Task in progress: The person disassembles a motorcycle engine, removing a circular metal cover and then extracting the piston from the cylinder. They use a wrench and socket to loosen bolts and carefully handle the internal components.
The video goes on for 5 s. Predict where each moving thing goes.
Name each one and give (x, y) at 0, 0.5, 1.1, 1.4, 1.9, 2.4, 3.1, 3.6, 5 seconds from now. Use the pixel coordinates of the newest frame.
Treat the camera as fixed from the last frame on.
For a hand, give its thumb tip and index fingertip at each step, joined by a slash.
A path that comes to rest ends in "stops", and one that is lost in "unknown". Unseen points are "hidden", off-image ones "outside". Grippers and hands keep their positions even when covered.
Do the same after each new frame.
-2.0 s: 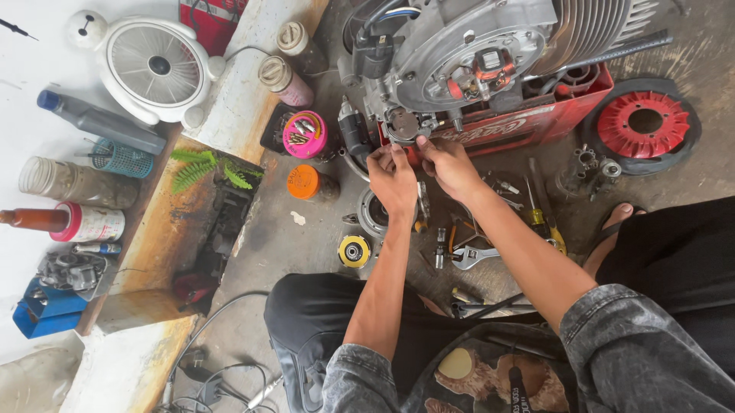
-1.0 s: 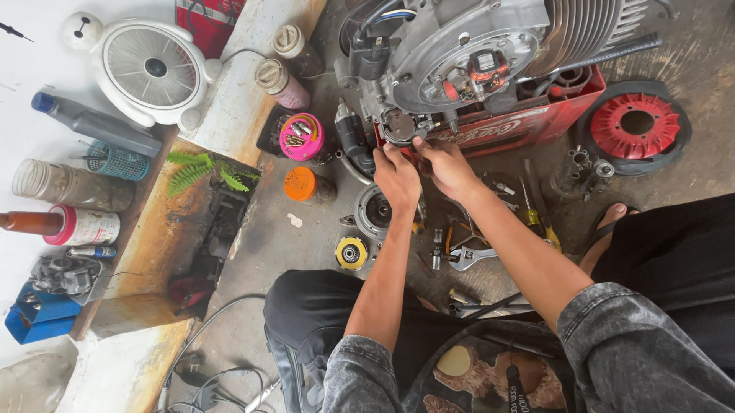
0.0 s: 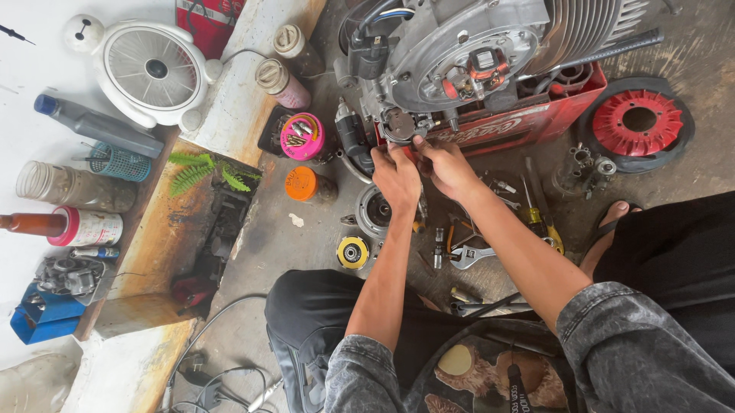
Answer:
left hand: (390, 145)/(394, 151) (387, 145)/(392, 152) (386, 146)/(398, 153) (390, 145)/(393, 151) (398, 153)/(408, 161) (431, 160)/(425, 167) (393, 154)/(383, 139) stops

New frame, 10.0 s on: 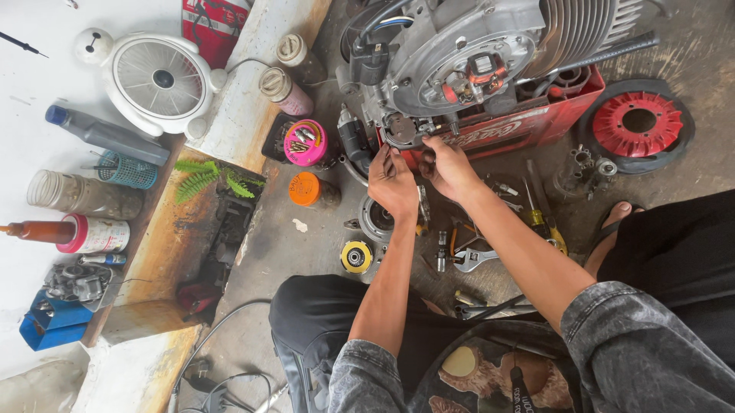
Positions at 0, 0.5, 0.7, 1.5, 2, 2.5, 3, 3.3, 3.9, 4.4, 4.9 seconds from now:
left hand: (393, 153)/(386, 146) (395, 156)/(388, 146) (392, 154)/(383, 147) (378, 138)/(378, 137) (380, 126)/(381, 143) (379, 122)/(380, 146) (391, 151)/(385, 144) (391, 150)/(387, 147) (399, 164)/(398, 167) (395, 157)/(392, 159) (378, 125)/(376, 131)
right hand: (422, 134)/(429, 142) (422, 135)/(429, 145) (422, 135)/(429, 144) (429, 118)/(429, 133) (427, 114)/(413, 138) (422, 116)/(414, 149) (427, 121)/(414, 146) (425, 118)/(409, 142) (444, 120)/(425, 147) (442, 124)/(429, 144) (420, 117)/(417, 142)

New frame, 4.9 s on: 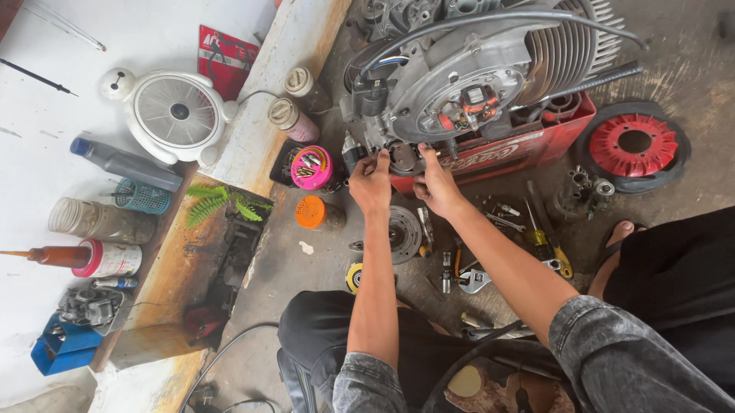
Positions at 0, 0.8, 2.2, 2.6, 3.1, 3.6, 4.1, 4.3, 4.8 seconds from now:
right hand: (419, 143)/(417, 167) (411, 149)/(412, 171) (433, 138)/(419, 165) (423, 147)/(414, 172) (428, 149)/(413, 173) stops

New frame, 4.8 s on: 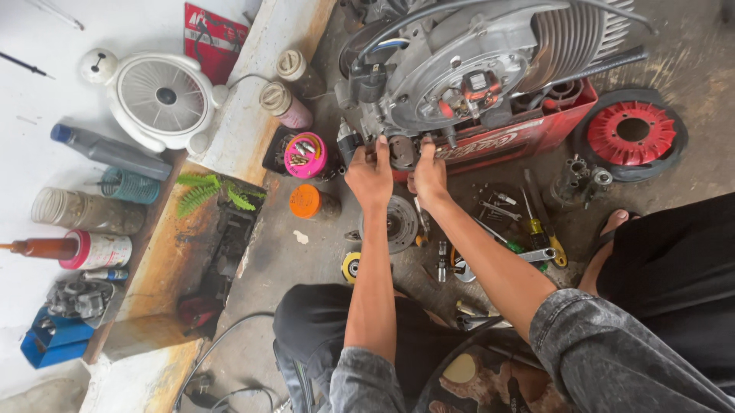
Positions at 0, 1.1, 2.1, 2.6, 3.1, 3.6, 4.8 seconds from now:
round metal gear selector housing: (402, 151) (401, 153) (403, 160) (401, 157) (404, 158) (403, 158) (454, 186)
left hand: (377, 141)/(378, 150) (415, 156)/(385, 146) (376, 142)/(374, 145) (406, 157)/(386, 142) (413, 166)/(393, 144) (420, 169)/(391, 149) (411, 174)/(410, 159)
right hand: (428, 140)/(413, 166) (428, 140)/(410, 172) (425, 146)/(417, 171) (427, 146)/(414, 173) (427, 146)/(414, 175) (422, 152)/(407, 176) (483, 163)/(476, 196)

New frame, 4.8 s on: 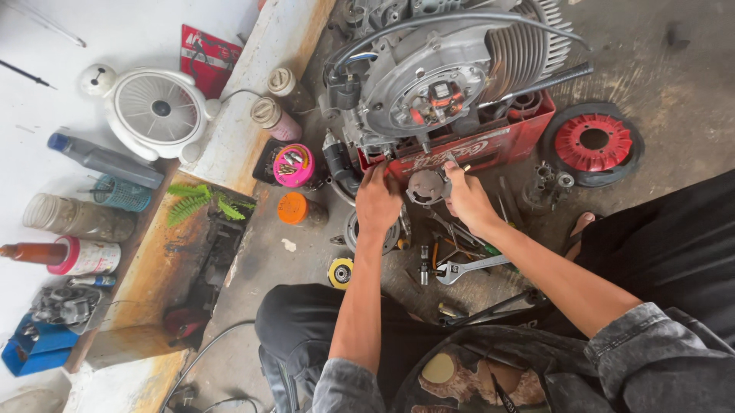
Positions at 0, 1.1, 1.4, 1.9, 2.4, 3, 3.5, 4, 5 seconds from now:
round metal gear selector housing: (427, 186) (446, 200) (443, 201) (447, 206) (441, 204) (442, 205) (429, 195) (426, 195) (444, 202)
left hand: (389, 176)/(388, 163) (463, 218)/(433, 171) (463, 219)/(427, 174) (469, 223)/(428, 185) (463, 220)/(423, 182) (461, 223)/(429, 193) (433, 211)/(407, 194) (436, 208)/(393, 181) (463, 218)/(435, 178)
right hand: (452, 164)/(447, 195) (469, 182)/(450, 172) (463, 207)/(455, 171) (464, 212)/(458, 172) (460, 213)/(455, 178) (460, 224)/(459, 169) (477, 190)/(464, 180) (475, 195)/(468, 188) (464, 185)/(460, 189)

